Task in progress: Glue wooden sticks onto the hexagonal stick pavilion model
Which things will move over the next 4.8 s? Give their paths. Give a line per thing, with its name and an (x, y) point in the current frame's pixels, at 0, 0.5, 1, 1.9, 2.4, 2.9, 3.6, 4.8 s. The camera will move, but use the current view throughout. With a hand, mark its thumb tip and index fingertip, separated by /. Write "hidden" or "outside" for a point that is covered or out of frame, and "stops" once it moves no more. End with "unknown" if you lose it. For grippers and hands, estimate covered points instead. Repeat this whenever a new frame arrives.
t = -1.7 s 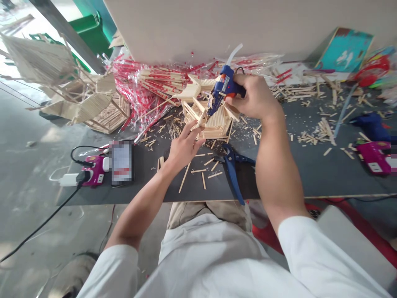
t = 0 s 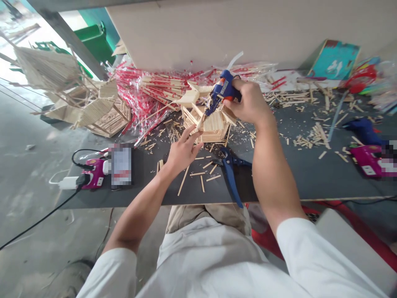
blue hot glue gun with orange trigger: (224, 88) (226, 86) (228, 86) (232, 85) (276, 75) (274, 91) (271, 114) (271, 114)
left hand: (202, 143)/(202, 133) (202, 144)/(202, 135) (203, 145)/(202, 136) (204, 147)/(203, 137) (206, 152)/(208, 142) (212, 155)/(214, 144) (215, 156)/(213, 147) (210, 145)/(205, 148)
right hand: (221, 102)/(222, 94) (222, 101)/(222, 91) (224, 102)/(223, 90) (227, 102)/(228, 89) (256, 89)/(265, 88) unknown

